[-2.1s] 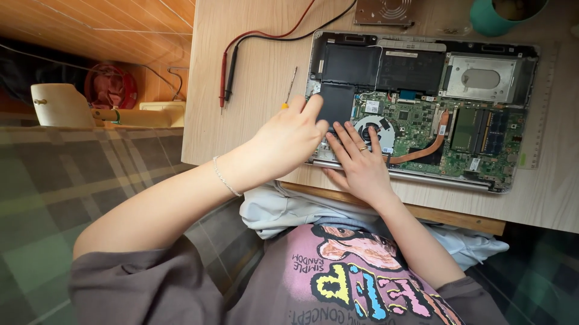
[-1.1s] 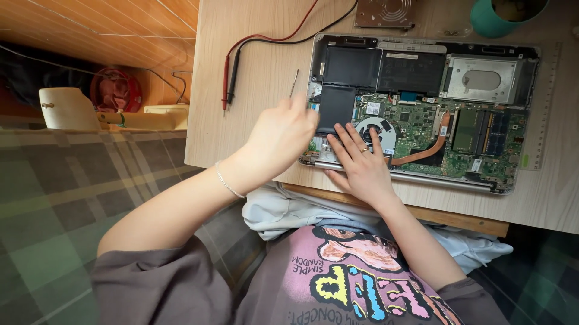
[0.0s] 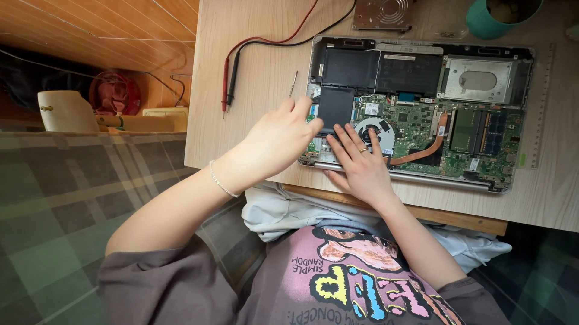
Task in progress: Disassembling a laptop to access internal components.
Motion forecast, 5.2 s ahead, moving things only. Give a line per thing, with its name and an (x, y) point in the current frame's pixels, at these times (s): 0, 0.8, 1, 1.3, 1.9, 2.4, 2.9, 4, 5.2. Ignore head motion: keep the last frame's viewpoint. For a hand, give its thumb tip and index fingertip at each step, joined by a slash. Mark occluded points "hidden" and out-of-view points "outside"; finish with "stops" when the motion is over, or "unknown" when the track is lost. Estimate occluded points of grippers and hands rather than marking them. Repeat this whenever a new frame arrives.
teal cup: (500, 14) (500, 14) (500, 14) (500, 14) (500, 14) (500, 14) (500, 14) (509, 5) (535, 5)
left hand: (304, 134)/(305, 126) (300, 129)/(299, 126) (304, 132)/(305, 126) (308, 130)/(301, 126) (296, 130)/(289, 127) (284, 122)/(267, 126) (276, 126)/(268, 128) stops
right hand: (327, 171)/(331, 137) (328, 171)/(332, 136) (327, 170)/(332, 135) (327, 171)/(332, 136) (327, 171)/(331, 135) (327, 170)/(332, 136) (328, 170)/(332, 136) (499, 42)/(507, 30) (517, 41)/(549, 14)

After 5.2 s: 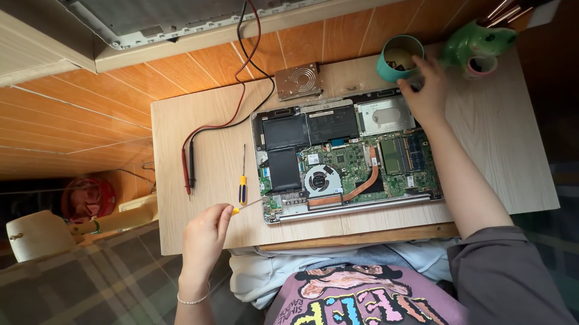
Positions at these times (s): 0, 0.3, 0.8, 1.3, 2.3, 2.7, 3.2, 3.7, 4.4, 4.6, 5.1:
teal cup: (400, 59) (399, 59) (401, 57) (405, 56) (500, 121) (498, 120) (495, 123) (487, 126) (489, 127) (486, 128) (491, 130)
red and yellow screwdriver: (235, 211) (236, 213) (237, 213) (237, 212) (246, 207) (244, 208) (244, 207) (247, 208) (251, 199) stops
left hand: (231, 208)/(229, 209) (232, 209)/(230, 210) (232, 209)/(230, 209) (232, 210)/(231, 211) (239, 204)/(239, 202) (237, 205)/(236, 203) (238, 204)/(237, 203) (241, 205)/(241, 204) (249, 200)/(248, 197) (252, 203)/(249, 198) (253, 207)/(248, 200)
right hand: (400, 83)/(412, 62) (393, 80)/(398, 66) (378, 90)/(379, 80) (394, 81)/(405, 71) (480, 145)/(514, 129) (464, 133)/(483, 121) (460, 129)/(479, 135) (466, 124)/(474, 139) (499, 117)/(494, 128) (503, 117)/(497, 127) (540, 61)/(529, 66)

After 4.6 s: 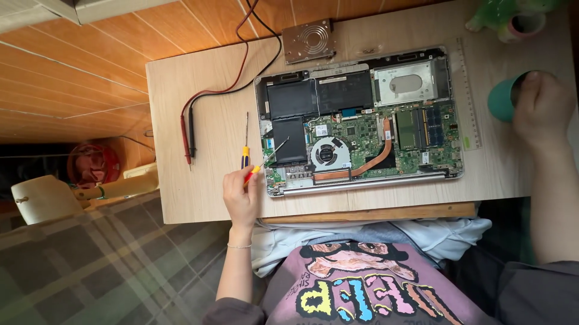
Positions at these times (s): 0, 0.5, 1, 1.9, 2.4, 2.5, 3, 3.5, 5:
teal cup: (514, 97) (519, 100) (519, 100) (523, 100) (536, 95) (514, 102) (503, 109) (497, 113) (501, 102)
small black parts: hidden (566, 41) (552, 37) hidden hidden hidden hidden hidden hidden
right hand: (535, 85)/(526, 97) outside/(576, 24) outside/(573, 2) (535, 129)/(578, 75) (519, 108)/(543, 106) (507, 110)/(531, 117) (501, 133)/(560, 90) (491, 135)/(544, 94) (478, 127)/(505, 116)

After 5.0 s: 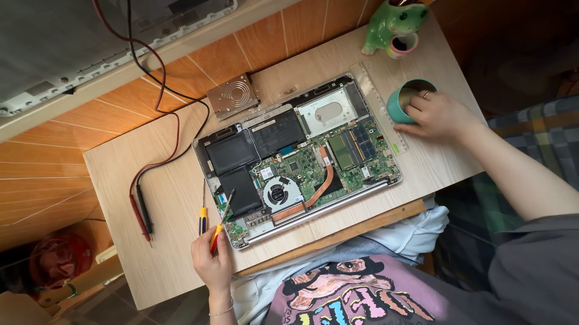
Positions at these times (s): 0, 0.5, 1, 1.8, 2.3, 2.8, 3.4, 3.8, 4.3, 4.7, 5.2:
small black chips: hidden hidden hidden hidden hidden hidden (425, 51) (428, 41) (434, 47) (428, 39) (376, 78)
right hand: (399, 129)/(415, 115) (394, 123)/(410, 111) (390, 118)/(405, 111) (387, 110)/(408, 122) (395, 98)/(408, 118) (398, 86)/(408, 111) (427, 22)/(429, 33) (428, 19)/(418, 24) (429, 33)/(425, 33) (436, 15)/(438, 20) (449, 12)/(434, 20)

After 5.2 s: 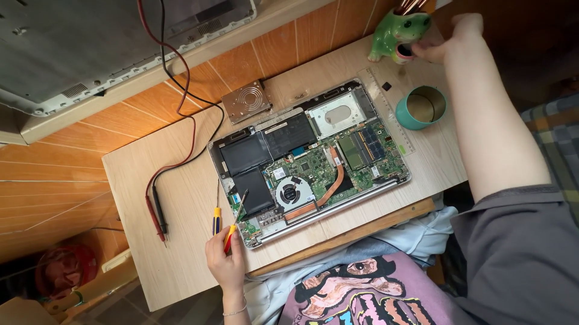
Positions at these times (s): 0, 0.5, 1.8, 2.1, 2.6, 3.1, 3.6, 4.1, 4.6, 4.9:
teal cup: (421, 107) (421, 107) (421, 107) (421, 107) (421, 107) (430, 115) (449, 48) (426, 20) stops
small black chips: (386, 86) (386, 86) (381, 78) (409, 47) hidden hidden hidden hidden hidden hidden
right hand: (455, 19)/(441, 27) (395, 77)/(394, 70) (385, 82)/(385, 77) (405, 59)/(410, 53) (438, 84)/(454, 58) (419, 135)/(452, 97) (437, 73)/(477, 21) (418, 45)/(445, 3) (415, 29)/outside (416, 21)/outside

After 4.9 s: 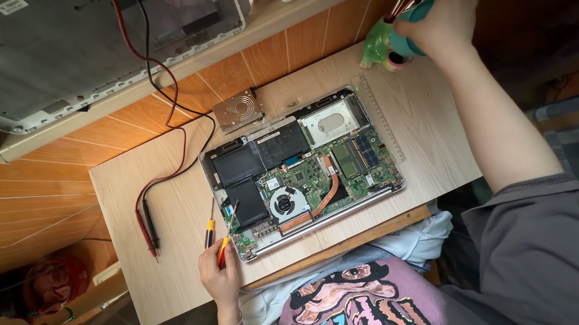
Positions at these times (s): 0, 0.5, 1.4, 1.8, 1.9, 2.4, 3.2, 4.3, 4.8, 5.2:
teal cup: (411, 30) (455, 61) (336, 142) (273, 143) (268, 149) (257, 172) (349, 177) (277, 193) (193, 195) (173, 196)
red and yellow screwdriver: (224, 243) (222, 244) (224, 244) (227, 241) (223, 242) (228, 238) (224, 249) (225, 269) (204, 274) (207, 275)
left hand: (229, 245)/(222, 242) (227, 246)/(219, 243) (227, 247)/(221, 244) (230, 244)/(224, 241) (229, 247)/(222, 243) (228, 241)/(222, 235) (228, 252)/(219, 248) (231, 270)/(222, 265) (208, 277)/(202, 271) (207, 281)/(205, 272)
right hand: (403, 32)/(425, 2) (497, 52)/(470, 36) (356, 124)/(328, 120) (281, 124)/(281, 125) (272, 133)/(276, 130) (260, 156)/(265, 151) (368, 161)/(361, 159) (289, 184)/(287, 172) (195, 176)/(205, 175) (198, 181)/(198, 171)

